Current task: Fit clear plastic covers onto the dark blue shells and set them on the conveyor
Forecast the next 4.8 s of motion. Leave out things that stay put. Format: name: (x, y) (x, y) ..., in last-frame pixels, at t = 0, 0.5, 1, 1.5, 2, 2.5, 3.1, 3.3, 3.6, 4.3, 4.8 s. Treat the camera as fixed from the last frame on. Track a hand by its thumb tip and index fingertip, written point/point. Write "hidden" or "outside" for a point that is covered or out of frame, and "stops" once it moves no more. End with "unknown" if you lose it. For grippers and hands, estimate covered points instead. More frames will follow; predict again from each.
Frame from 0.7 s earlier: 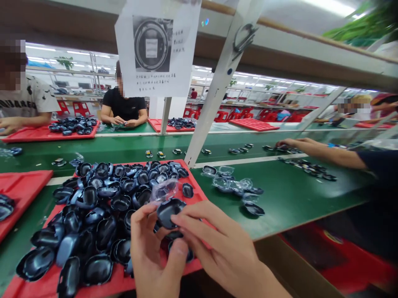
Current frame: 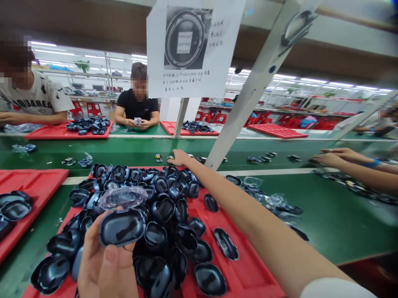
dark blue shell with clear lid: (123, 219) (120, 216) (172, 231) hidden hidden hidden outside hidden hidden hidden hidden
dark earbud case insert: (170, 158) (172, 149) (227, 213) outside outside (228, 292) (211, 269) (213, 271) (211, 278) (213, 286) hidden
left hand: (108, 236)/(105, 219) (111, 223)/(104, 208) (156, 226)/(148, 207) (210, 278)/(209, 241) (206, 271)/(204, 239) (214, 270)/(208, 239) (225, 275)/(207, 239) (217, 268)/(205, 239) (218, 275)/(204, 245) (210, 294)/(206, 263) (202, 286)/(196, 259)
right hand: (167, 159)/(170, 155) (169, 146)/(168, 150) (229, 204)/(206, 193) outside/(217, 278) outside/(211, 265) outside/(212, 269) (227, 277)/(202, 259) (220, 281)/(218, 221) (212, 257)/(199, 277) (201, 250)/(197, 264) (216, 293)/(195, 270)

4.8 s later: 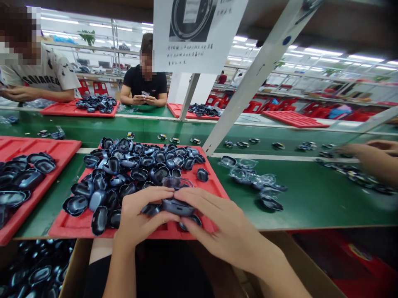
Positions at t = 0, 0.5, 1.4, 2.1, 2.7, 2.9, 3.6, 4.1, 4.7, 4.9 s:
dark blue shell with clear lid: hidden hidden (179, 139) (170, 138) stops
dark blue shell without lid: hidden hidden hidden (177, 160) (162, 180) (161, 189) (153, 187) (147, 184) (122, 181) (151, 181)
left hand: (180, 212)/(178, 193) (188, 218)/(184, 207) (127, 185)/(112, 166) (122, 181)/(120, 169) (167, 193)/(156, 169) (168, 194)/(160, 173) (157, 183)/(154, 174) (152, 183)/(145, 169) (123, 178)/(119, 166) (158, 182)/(146, 168)
right hand: (188, 213)/(175, 200) (193, 210)/(180, 203) (177, 139)/(180, 139) (172, 156)/(175, 158) (171, 175)/(177, 183) (179, 177)/(187, 192) (215, 159)/(212, 160) (192, 150)/(189, 147) (182, 134)/(181, 134) (219, 151)/(216, 152)

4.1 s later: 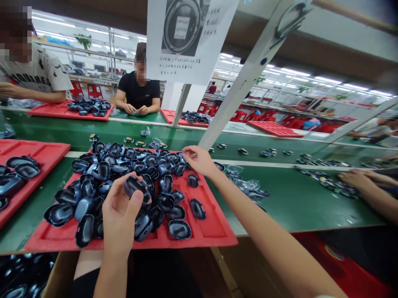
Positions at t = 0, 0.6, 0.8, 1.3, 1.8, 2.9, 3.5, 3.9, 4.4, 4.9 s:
dark blue shell without lid: (137, 190) (110, 188) (141, 186) hidden hidden hidden hidden hidden hidden hidden
dark blue shell with clear lid: hidden hidden hidden (215, 159) (152, 188) (123, 175) (183, 211) (180, 208) (185, 204) (188, 210)
dark earbud case insert: hidden hidden hidden hidden hidden (163, 120) (187, 205) (182, 204) (185, 202) (187, 208)
left hand: (141, 189)/(135, 175) (111, 185)/(109, 171) (148, 188)/(136, 174) (166, 190)/(157, 174) (169, 193)/(149, 174) (109, 174)/(134, 174) (166, 188)/(195, 207) (167, 186)/(182, 213) (180, 200)/(179, 191) (178, 202)/(180, 194)
right hand: (183, 156)/(180, 152) (173, 139)/(172, 140) (208, 157)/(205, 157) (217, 158)/(214, 156) (159, 179)/(154, 172) (158, 114)/(159, 118) (175, 193)/(173, 195) (192, 223)/(172, 196) (193, 215)/(183, 189) (193, 222)/(186, 196)

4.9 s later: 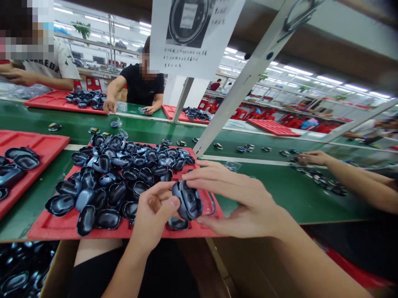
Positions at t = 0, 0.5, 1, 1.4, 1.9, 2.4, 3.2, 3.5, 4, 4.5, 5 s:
dark blue shell with clear lid: (189, 202) (187, 207) (182, 207) (174, 197) (176, 199) (172, 192) (155, 181) (164, 123) (162, 131) stops
dark earbud case insert: (188, 199) (185, 204) (178, 205) (168, 195) (169, 198) (174, 198) hidden hidden hidden hidden hidden
dark blue shell with clear lid: hidden hidden hidden hidden (226, 168) (226, 168) (226, 168) (229, 167) (231, 166) (232, 166) (213, 154)
left hand: (179, 194)/(181, 187) (177, 200)/(182, 188) (173, 200)/(179, 191) (176, 200)/(172, 182) (178, 200)/(175, 186) (163, 200)/(167, 187) (156, 194)/(159, 186) (141, 175)/(132, 153) (123, 175)/(123, 170) (136, 179)/(140, 180) (163, 186)/(164, 186)
right hand: (193, 213)/(188, 188) (192, 222)/(185, 196) (189, 217)/(175, 201) (176, 207)/(178, 179) (174, 188)/(166, 211) (166, 179)/(168, 194) (169, 194)/(155, 185) (170, 136)/(168, 133) (170, 141)/(173, 141) (228, 163)/(228, 159) (221, 150)/(216, 148)

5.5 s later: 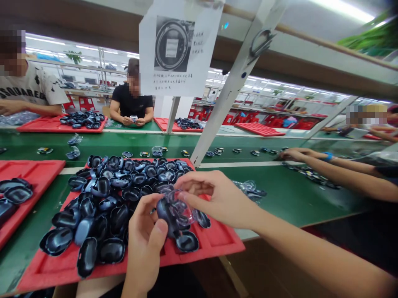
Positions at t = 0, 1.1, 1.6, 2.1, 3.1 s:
dark blue shell with clear lid: (173, 213) (147, 201) (165, 202) (185, 222) (188, 221)
dark earbud case insert: hidden hidden (187, 166) (190, 223) (190, 224)
left hand: (162, 211)/(163, 198) (130, 194)/(129, 187) (155, 198)/(154, 192) (177, 218)/(176, 202) (183, 220)/(179, 201)
right hand: (178, 196)/(175, 194) (165, 145)/(170, 149) (190, 165)/(177, 157) (187, 213)/(175, 208) (200, 240)/(184, 214)

